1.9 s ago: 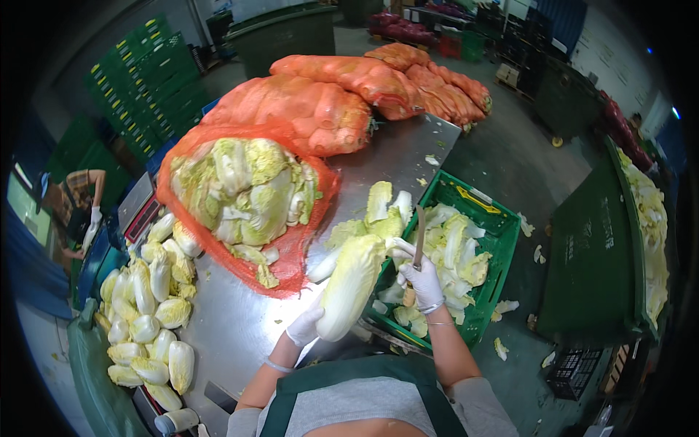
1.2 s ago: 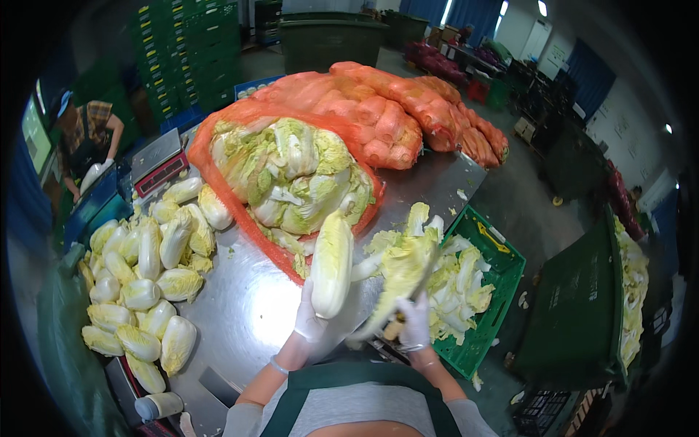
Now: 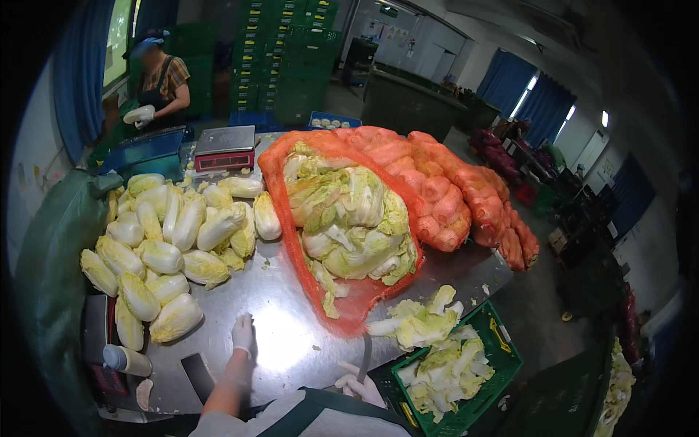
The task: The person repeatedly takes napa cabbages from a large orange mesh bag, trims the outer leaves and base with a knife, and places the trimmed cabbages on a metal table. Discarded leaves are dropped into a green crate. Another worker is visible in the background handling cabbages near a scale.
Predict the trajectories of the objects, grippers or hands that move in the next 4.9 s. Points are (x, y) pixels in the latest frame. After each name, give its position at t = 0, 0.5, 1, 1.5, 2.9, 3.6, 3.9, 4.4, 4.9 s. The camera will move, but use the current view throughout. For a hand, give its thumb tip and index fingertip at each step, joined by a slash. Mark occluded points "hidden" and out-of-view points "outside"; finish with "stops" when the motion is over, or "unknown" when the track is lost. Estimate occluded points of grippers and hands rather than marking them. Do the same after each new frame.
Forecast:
curved knife with wooden handle: (364, 366) (362, 373) (349, 395) (327, 373) (440, 354) (393, 327) (400, 343) (388, 356) (384, 356)
pale trimmed napa cabbage: (220, 228) (220, 228) (220, 228) (220, 228) (220, 228) (220, 220) (235, 218) (209, 178) (209, 195)
left hand: (245, 314)/(251, 315) (278, 350)/(270, 340) (277, 349)/(267, 336) (282, 348)/(271, 335) (286, 354)/(276, 340) (239, 230)/(225, 209) (244, 230)/(234, 202) (214, 190)/(210, 165) (269, 218)/(266, 185)
right hand: (346, 381)/(340, 370) (353, 405)/(345, 400) (342, 405)/(335, 402) (317, 396)/(310, 392) (424, 345)/(432, 339) (373, 350)/(372, 344) (376, 360)/(375, 354) (376, 360)/(372, 356) (372, 360)/(367, 356)

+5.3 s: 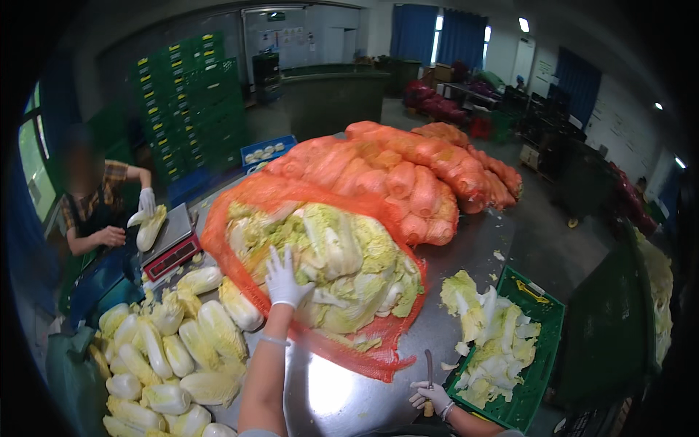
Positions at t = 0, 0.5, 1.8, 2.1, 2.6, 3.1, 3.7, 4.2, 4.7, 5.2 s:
curved knife with wooden handle: (429, 379) (424, 381) (421, 391) (409, 384) (427, 388) (549, 377) (663, 322) (483, 379) (468, 375) (451, 369)
napa cabbage with wilted leaves: (286, 268) (266, 303) (368, 419) (364, 419) (390, 412) (407, 402) hidden hidden hidden hidden
large leafy napa cabbage: hidden hidden hidden hidden hidden hidden hidden (312, 276) (288, 260) (277, 263)
left hand: (312, 286)/(288, 248) (272, 314)/(250, 286) (320, 425)/(326, 413) (316, 427)/(321, 411) (365, 426)/(360, 403) (338, 408)/(335, 391) (353, 391)/(352, 386) (334, 427)/(324, 415) (300, 289)/(273, 258) (272, 272)/(257, 259)
right hand: (421, 389)/(414, 386) (416, 391)/(409, 387) (419, 407)/(407, 406) (418, 399)/(406, 398) (433, 397)/(413, 401) (434, 427)/(435, 404) unknown

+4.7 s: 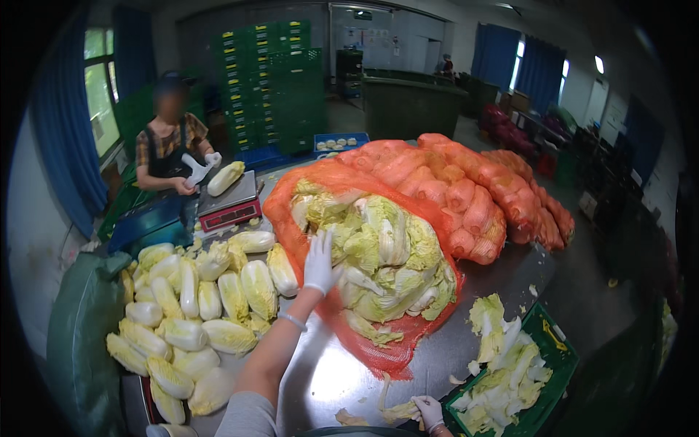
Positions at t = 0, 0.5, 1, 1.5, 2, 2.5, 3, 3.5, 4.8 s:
curved knife with wooden handle: (470, 393) (457, 382) (442, 370) (438, 355) hidden hidden hidden hidden hidden
large leafy napa cabbage: (341, 243) (330, 244) (361, 290) (411, 366) (407, 372) (405, 368) (403, 375) (394, 394) hidden
left hand: (344, 271)/(329, 236) (324, 249)/(313, 235) (306, 253)/(326, 245) (416, 352)/(421, 332) (431, 359)/(427, 320) (422, 354)/(414, 318) (419, 355)/(422, 333) (402, 372)/(406, 357) outside
right hand: (415, 401)/(414, 402) (415, 402)/(415, 406) (427, 371)/(429, 361) (413, 391)/(440, 346) (409, 381)/(418, 352) (410, 378)/(414, 347) (412, 389)/(415, 356) (406, 408)/(400, 373) unknown

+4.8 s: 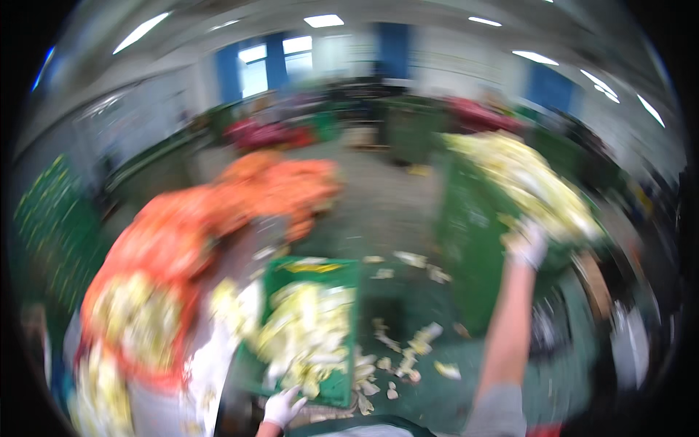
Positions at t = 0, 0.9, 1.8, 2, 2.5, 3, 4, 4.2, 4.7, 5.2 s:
curved knife with wooden handle: hidden (341, 366) (223, 371) (190, 344) (180, 295) (180, 291) hidden hidden hidden (463, 271)
large napa cabbage with brown base: (166, 334) (166, 334) (166, 334) (166, 334) (166, 334) (167, 334) (179, 365) (160, 356) (453, 260) (572, 190)
left hand: (308, 403)/(299, 387) outside (189, 380)/(183, 371) (183, 383)/(181, 378) (175, 369)/(177, 365) (165, 356)/(166, 355) (169, 381)/(183, 369) (157, 380)/(168, 363) (359, 264)/(389, 244) (319, 381)/(324, 376)
right hand: (530, 208)/(520, 199) (336, 347)/(328, 349) (211, 356)/(211, 356) (177, 336)/(179, 334) (177, 295)/(181, 290) (175, 296)/(177, 299) (208, 393)/(209, 373) (188, 416)/(193, 373) (406, 355)/(427, 317) (452, 271)/(446, 265)

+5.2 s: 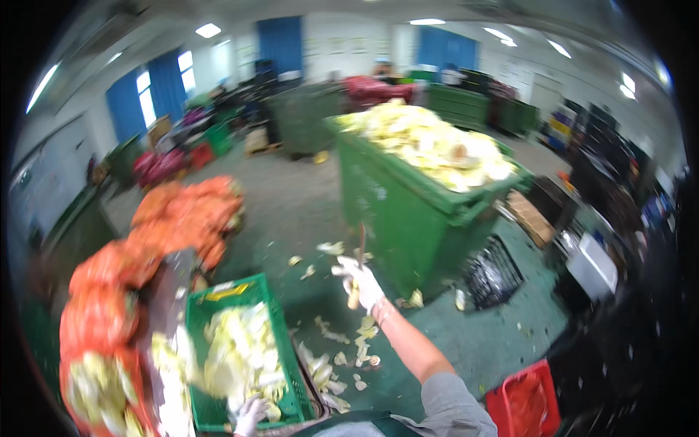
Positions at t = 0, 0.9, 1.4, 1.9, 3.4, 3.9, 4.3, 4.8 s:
curved knife with wooden handle: (359, 262) (208, 418) (171, 389) (139, 357) (138, 403) hidden hidden hidden
yellow-green leafy napa cabbage: (109, 417) (109, 417) (109, 417) (114, 411) (128, 414) (138, 418) (146, 426) (147, 429)
left hand: (259, 404)/(263, 398) outside outside (119, 406)/(108, 404) (125, 415)/(128, 413) (138, 421)/(132, 416) (152, 430)/(140, 423) (153, 429)/(139, 423)
right hand: (346, 265)/(340, 260) (206, 426)/(206, 425) (146, 426)/(150, 424) (142, 375)/(144, 363) (136, 405)/(127, 393) (171, 393)/(172, 389) (176, 377)/(178, 377) (180, 364)/(180, 362)

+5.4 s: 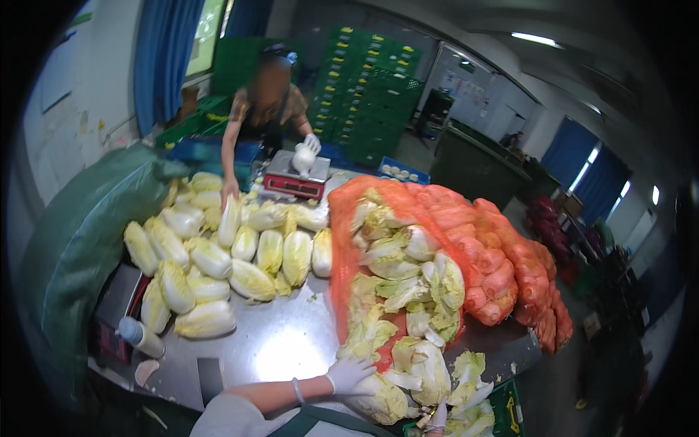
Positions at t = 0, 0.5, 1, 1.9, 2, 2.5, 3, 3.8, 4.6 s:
curved knife with wooden handle: (429, 415) hidden hidden hidden (371, 374) (390, 395) (382, 390) (370, 380) (449, 418)
yellow-green leafy napa cabbage: (375, 395) (373, 396) (374, 378) (372, 380) (358, 376) (368, 386) (369, 384) (364, 386) (348, 384)
pale yellow napa cabbage: (426, 370) (412, 331) (394, 321) stops
loose cabbage leaf: hidden hidden hidden hidden hidden hidden hidden (375, 396) (428, 405)
left hand: (372, 392)/(376, 368) (370, 393)/(373, 370) (355, 363)/(356, 352) (347, 375)/(351, 368) (333, 371)/(338, 365) (355, 386)/(360, 366) (345, 374)/(346, 348) (361, 386)/(360, 357) (358, 403)/(364, 378)
right hand: (444, 396)/(436, 397) (427, 325)/(433, 313) (421, 378)/(415, 374) (382, 395)/(397, 380) (370, 392)/(380, 377) (382, 401)/(385, 394) (415, 388)/(415, 381) (381, 388)/(393, 375) (449, 408)/(454, 401)

